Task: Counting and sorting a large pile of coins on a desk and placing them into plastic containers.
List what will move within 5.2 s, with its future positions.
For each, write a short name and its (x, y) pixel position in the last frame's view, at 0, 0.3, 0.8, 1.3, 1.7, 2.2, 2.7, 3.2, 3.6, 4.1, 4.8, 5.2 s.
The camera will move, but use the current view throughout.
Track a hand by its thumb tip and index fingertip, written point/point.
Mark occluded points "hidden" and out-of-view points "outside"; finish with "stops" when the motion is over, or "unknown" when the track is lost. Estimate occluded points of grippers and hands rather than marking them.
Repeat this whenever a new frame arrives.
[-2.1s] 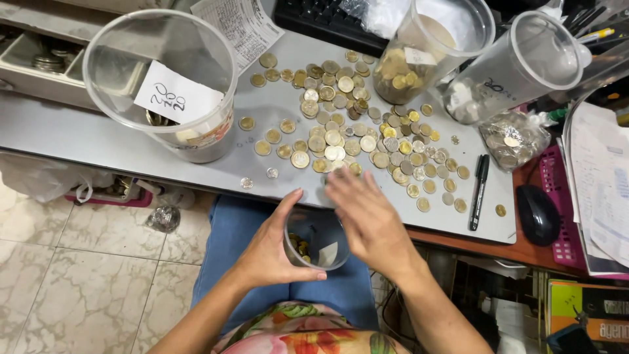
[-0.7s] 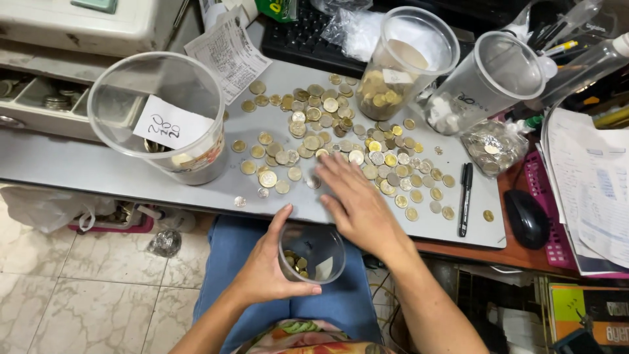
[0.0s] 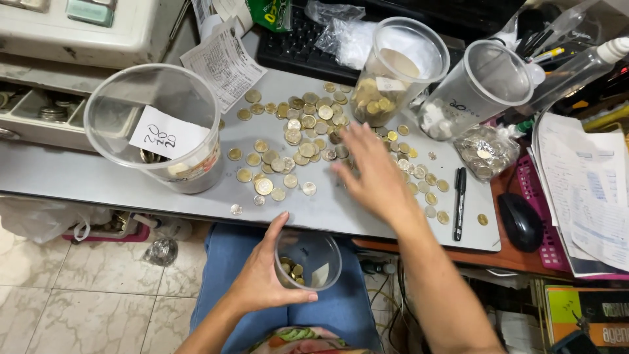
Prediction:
small clear plastic cup with coins: (308, 259) (308, 260) (309, 259) (310, 259) (308, 259) (318, 266) stops
pile of loose gold and silver coins: (329, 146) (328, 142) (330, 143) (330, 142) (330, 142) (337, 145) (336, 148) (334, 148) (335, 149) (334, 151) (343, 150) (345, 148)
left hand: (315, 300)/(287, 213) (315, 300)/(286, 214) (316, 298)/(287, 212) (316, 301)/(287, 213) (314, 299)/(286, 214) (324, 309)/(298, 213) (328, 304)/(308, 219) (327, 304)/(309, 220) (327, 308)/(308, 221) (328, 307)/(309, 219) (326, 305)/(306, 219) (325, 305)/(303, 216)
right hand: (330, 165)/(338, 130) (325, 174)/(325, 140) (357, 169)/(349, 144) (355, 174)/(349, 153) (347, 172)/(335, 149) (402, 194)/(397, 171) (351, 204)/(329, 184) (362, 195)/(349, 170) (365, 228)/(362, 214) (347, 234)/(347, 203) (337, 247)/(336, 220) (393, 241)/(393, 219)

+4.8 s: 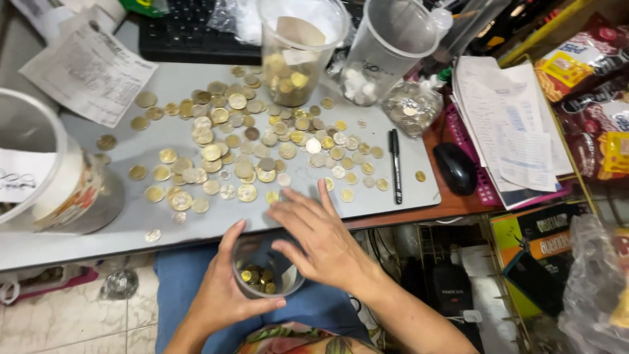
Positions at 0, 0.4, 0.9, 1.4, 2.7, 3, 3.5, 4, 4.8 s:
right hand: (271, 248)/(267, 218) (332, 224)/(328, 201) (327, 173)/(326, 142) (326, 185)/(299, 176) (320, 166)/(321, 134) (322, 159)/(329, 132) (308, 164)/(307, 129) (312, 174)/(309, 148) (316, 207)/(302, 176)

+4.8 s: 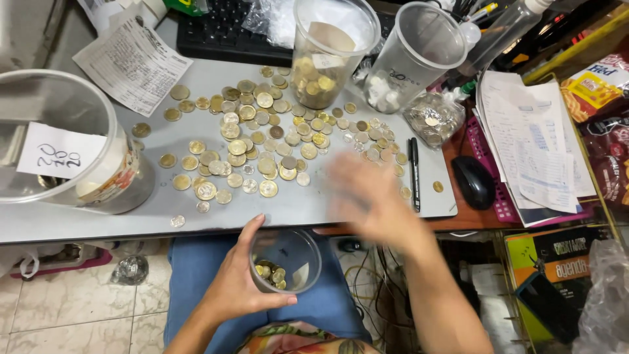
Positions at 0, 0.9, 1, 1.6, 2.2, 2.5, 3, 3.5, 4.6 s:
right hand: (335, 207)/(323, 177) (335, 168)/(342, 128) (331, 183)/(326, 156) (318, 173)/(318, 137) (326, 162)/(331, 147) (315, 169)/(318, 143) (308, 263)/(295, 240) (322, 156)/(326, 141) (315, 212)/(322, 199)

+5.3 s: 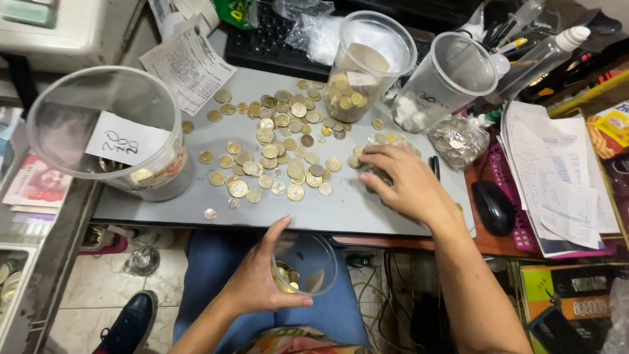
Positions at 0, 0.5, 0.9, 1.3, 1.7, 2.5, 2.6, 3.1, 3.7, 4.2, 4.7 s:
small clear plastic cup with coins: (304, 264) (304, 263) (304, 263) (304, 264) (305, 264) (283, 256) stops
pile of loose gold and silver coins: (308, 145) (308, 144) (308, 144) (309, 146) (307, 149) (301, 145) (300, 145) (301, 146) (293, 146) stops
left hand: (309, 306)/(289, 220) (309, 306)/(289, 219) (310, 306)/(289, 219) (310, 306)/(288, 219) (311, 306)/(290, 220) (295, 295)/(261, 213) stops
right hand: (359, 175)/(357, 159) (345, 160)/(340, 139) (356, 157)/(346, 134) (350, 174)/(339, 163) (340, 257)/(326, 244) (327, 171)/(319, 147) (310, 171)/(304, 145) (313, 158)/(307, 128) (305, 188)/(292, 168) (315, 183)/(295, 170) (315, 169)/(300, 147)

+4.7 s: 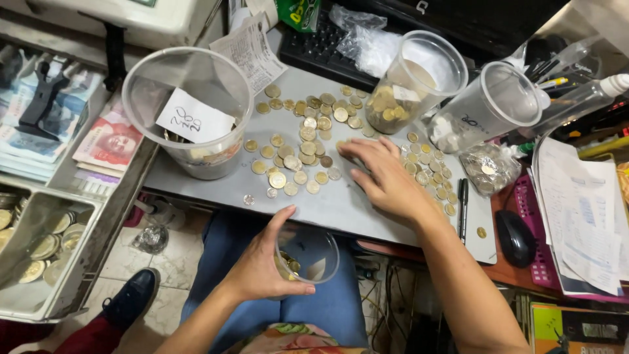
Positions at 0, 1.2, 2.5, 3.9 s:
pile of loose gold and silver coins: (339, 148) (356, 150) (339, 145) (348, 156)
right hand: (353, 171)/(340, 148) (329, 245)/(317, 221) (346, 184)/(346, 155) (352, 221)/(341, 196)

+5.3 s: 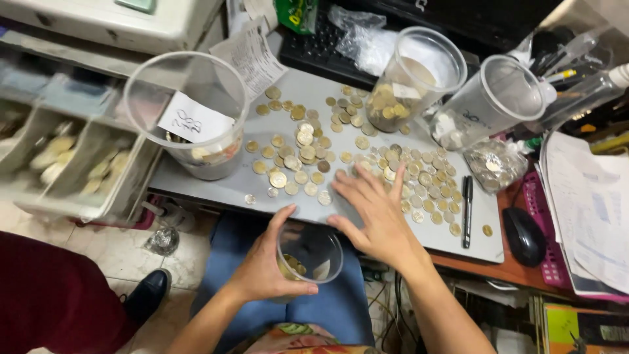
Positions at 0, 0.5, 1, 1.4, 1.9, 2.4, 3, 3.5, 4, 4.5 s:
small clear plastic cup with coins: (310, 253) (310, 254) (310, 254) (310, 254) (310, 254) (309, 256) (284, 251) stops
pile of loose gold and silver coins: (350, 155) (344, 155) (337, 157) (340, 156) (342, 155) (335, 140) (333, 141) (333, 138) (336, 129) (330, 141)
left hand: (315, 292)/(293, 207) (315, 293)/(292, 207) (315, 293)/(293, 208) (314, 293)/(294, 208) (315, 292)/(294, 208) (316, 295)/(294, 206) (293, 290)/(262, 199) (296, 291)/(270, 203) stops
right hand: (330, 220)/(332, 184) (330, 202)/(326, 162) (315, 181)/(314, 128) (334, 203)/(332, 177) (337, 204)/(327, 174) (314, 192)/(302, 173) (328, 172)/(321, 163) (327, 166)/(318, 150) (313, 169)/(300, 153) (300, 171)/(290, 150)

